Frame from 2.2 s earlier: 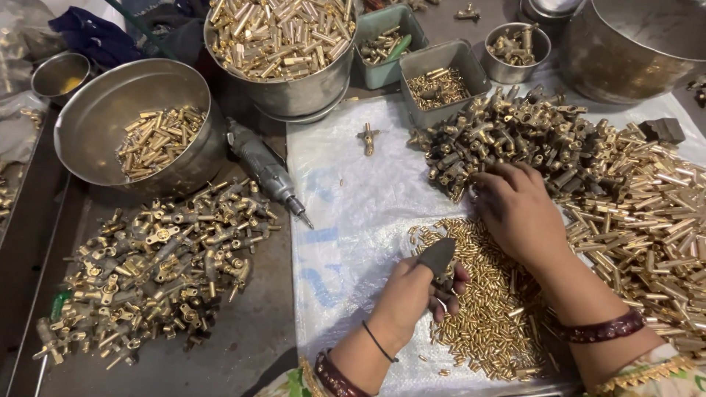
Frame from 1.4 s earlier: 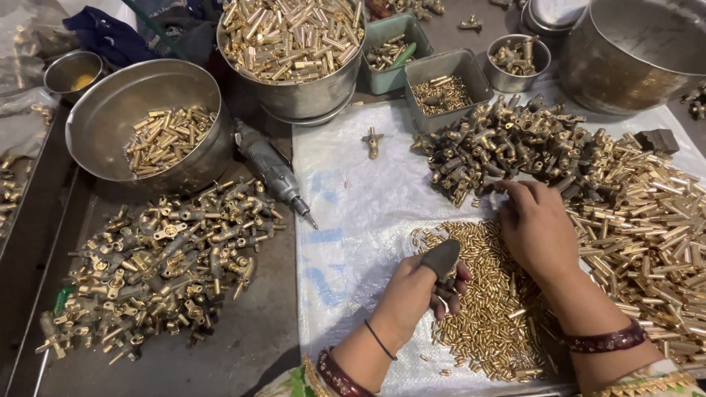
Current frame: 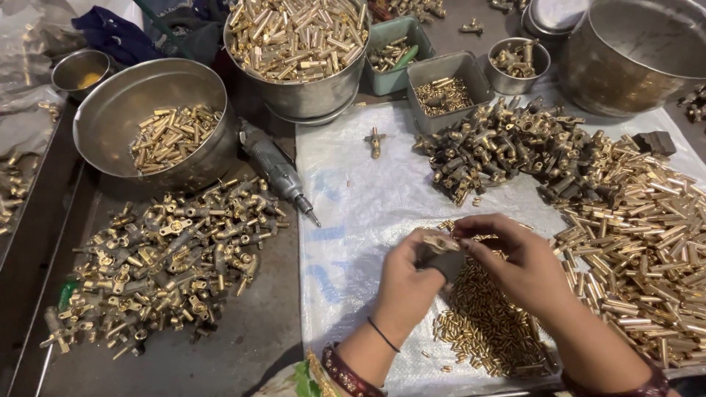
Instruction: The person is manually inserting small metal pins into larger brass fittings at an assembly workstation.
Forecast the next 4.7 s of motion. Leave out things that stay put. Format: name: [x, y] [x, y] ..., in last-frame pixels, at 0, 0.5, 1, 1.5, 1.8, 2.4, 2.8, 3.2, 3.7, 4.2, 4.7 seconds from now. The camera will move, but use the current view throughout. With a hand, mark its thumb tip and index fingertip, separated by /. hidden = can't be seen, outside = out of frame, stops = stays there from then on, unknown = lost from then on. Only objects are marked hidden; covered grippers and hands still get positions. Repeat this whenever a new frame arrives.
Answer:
brass valve fitting: [440, 244] [403, 231] [414, 232] [424, 241] [427, 243] [430, 244] [430, 249] [436, 255] [430, 251] [425, 248] [449, 271]
left hand: [450, 265]/[451, 248] [420, 242]/[427, 231] [420, 245]/[433, 227] [431, 256]/[446, 245] [437, 257]/[448, 251] [439, 261]/[451, 253] [438, 264]/[450, 252] [440, 272]/[457, 256] [438, 269]/[452, 247] [440, 261]/[450, 246] [458, 285]/[472, 267]
right hand: [468, 249]/[461, 226] [431, 311]/[425, 269] [430, 361]/[431, 350] [477, 308]/[468, 276] [479, 313]/[463, 286] [523, 288]/[531, 268] [513, 291]/[504, 257] [533, 259]/[529, 238] [532, 262]/[539, 253] [586, 289]/[583, 273] [546, 268]/[548, 252]

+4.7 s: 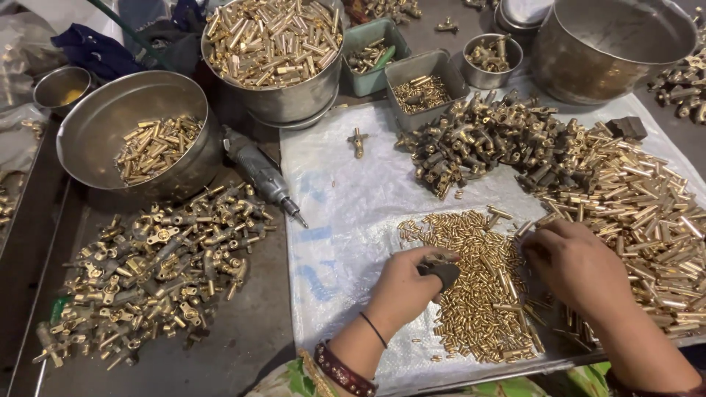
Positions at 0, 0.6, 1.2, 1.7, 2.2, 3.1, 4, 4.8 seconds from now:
brass valve fitting: [435, 261] [442, 270] [433, 259] [423, 255] [449, 259] [421, 254] [422, 271] [425, 274]
long brass pin: [500, 213] [500, 213] hidden hidden [461, 242] hidden hidden hidden
left hand: [444, 275]/[457, 256] [449, 290]/[462, 266] [445, 275]/[454, 259] [433, 268]/[444, 254] [450, 278]/[453, 258] [422, 219]/[441, 243] [417, 236]/[425, 249] [432, 245]/[436, 269]
right hand: [529, 253]/[530, 238] [475, 265]/[467, 254] [494, 238]/[489, 208] [473, 236]/[477, 220] [482, 238]/[472, 230] [480, 212]/[482, 202] [444, 257]/[444, 245] [551, 176]/[559, 167]

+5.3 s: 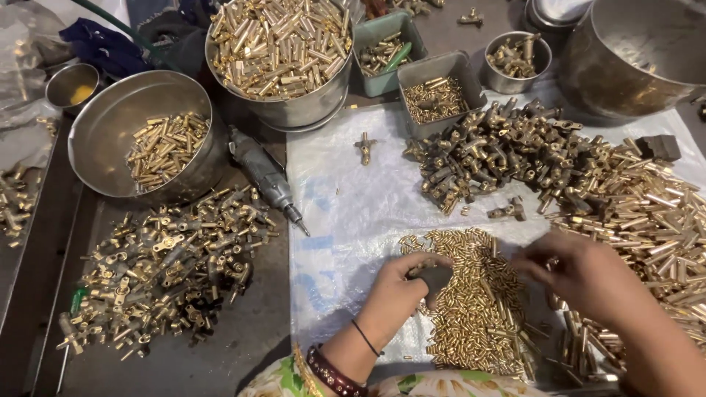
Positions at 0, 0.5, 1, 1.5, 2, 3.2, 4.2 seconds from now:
brass valve fitting: [425, 268] [429, 273] [436, 292] [410, 265] [434, 283] [410, 273] [400, 272]
left hand: [437, 279]/[449, 265] [441, 285]/[453, 273] [443, 308]/[451, 286] [425, 276]/[444, 261] [442, 297]/[447, 281] [408, 235]/[432, 267] [391, 254]/[398, 250]
right hand: [515, 267]/[514, 254] [489, 331]/[487, 309] [459, 295]/[457, 281] [481, 291]/[489, 270] [460, 268]/[451, 259] [456, 219]/[458, 209] [438, 256]/[442, 249]

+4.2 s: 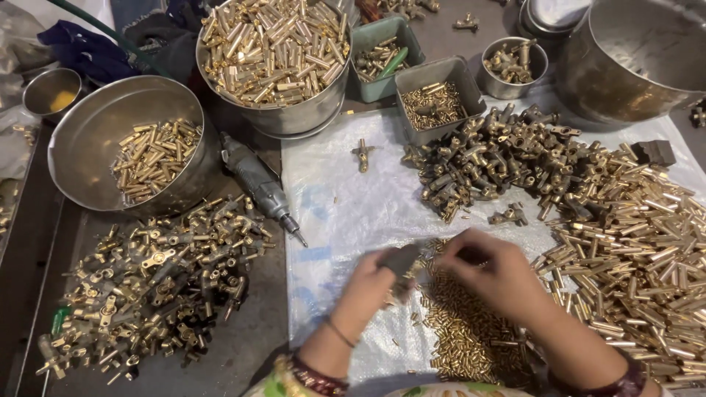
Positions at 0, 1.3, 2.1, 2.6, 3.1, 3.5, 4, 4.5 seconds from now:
brass valve fitting: [509, 215] [412, 327] [452, 289] [443, 295] [444, 287] [443, 287] [446, 287] [447, 291]
left hand: [396, 262]/[403, 258] [408, 349]/[418, 346] [458, 308]/[475, 290] [449, 314]/[463, 295] [457, 303]/[468, 288] [454, 303]/[466, 292] [452, 306]/[469, 290] [449, 311]/[457, 295]
right hand: [446, 266]/[449, 258] [558, 237]/[568, 225] [497, 276]/[501, 259] [466, 302]/[466, 289] [551, 288]/[539, 261] [541, 271]/[542, 257] [520, 275]/[527, 262] [468, 276]/[467, 271]

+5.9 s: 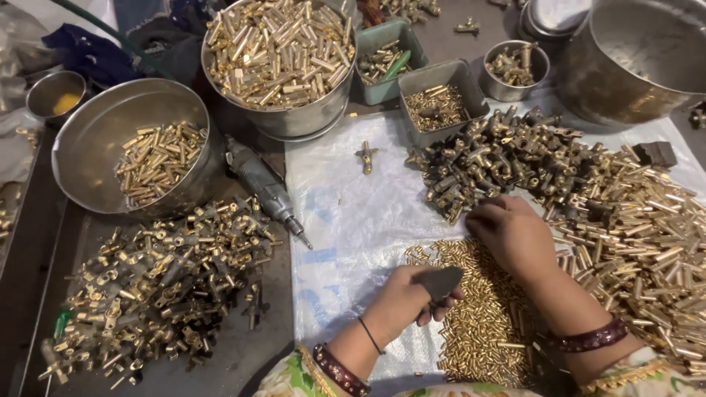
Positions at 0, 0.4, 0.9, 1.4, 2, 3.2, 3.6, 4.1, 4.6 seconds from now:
brass valve fitting: [439, 300] [425, 279] [430, 297] [432, 301] hidden hidden hidden hidden hidden
brass valve fitting: hidden hidden hidden [491, 203] [441, 280] [445, 287] [446, 286] [446, 281] [453, 286]
left hand: [447, 279]/[456, 293] [417, 242]/[437, 274] [436, 267]/[449, 279] [434, 271]/[453, 277] [445, 299]/[466, 283] [441, 306]/[459, 288] [452, 304]/[466, 290] [454, 299]/[465, 281] [458, 307]/[458, 288]
right hand: [471, 225]/[475, 211] [455, 280]/[444, 266] [451, 292]/[456, 277] [494, 210]/[495, 199] [542, 326]/[535, 319] [476, 280]/[475, 270] [526, 261]/[527, 248] [480, 290]/[472, 258] [471, 272]/[472, 271]

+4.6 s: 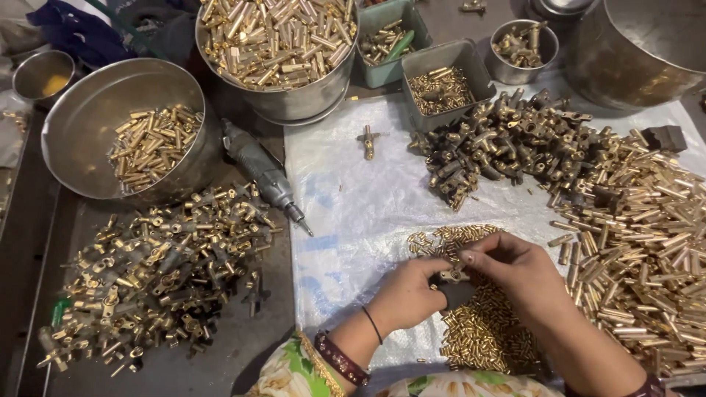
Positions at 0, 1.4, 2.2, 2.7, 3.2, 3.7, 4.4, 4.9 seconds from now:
brass valve fitting: [453, 273] [422, 265] [426, 283] [424, 295] hidden hidden hidden hidden
brass valve fitting: hidden hidden hidden [596, 201] [431, 266] [429, 266] [433, 278] [436, 287]
left hand: [458, 294]/[458, 275] [419, 228]/[439, 266] [429, 244]/[446, 268] [438, 266]/[446, 285] [447, 281]/[459, 266] [445, 282]/[458, 260] [462, 378]/[473, 369] [455, 297]/[468, 286]
right hand: [471, 259]/[472, 258] [477, 246]/[471, 236] [445, 271]/[451, 258] [604, 203]/[604, 198] [517, 259]/[509, 233] [517, 378]/[517, 361] outside/[528, 384] [598, 307]/[590, 291]

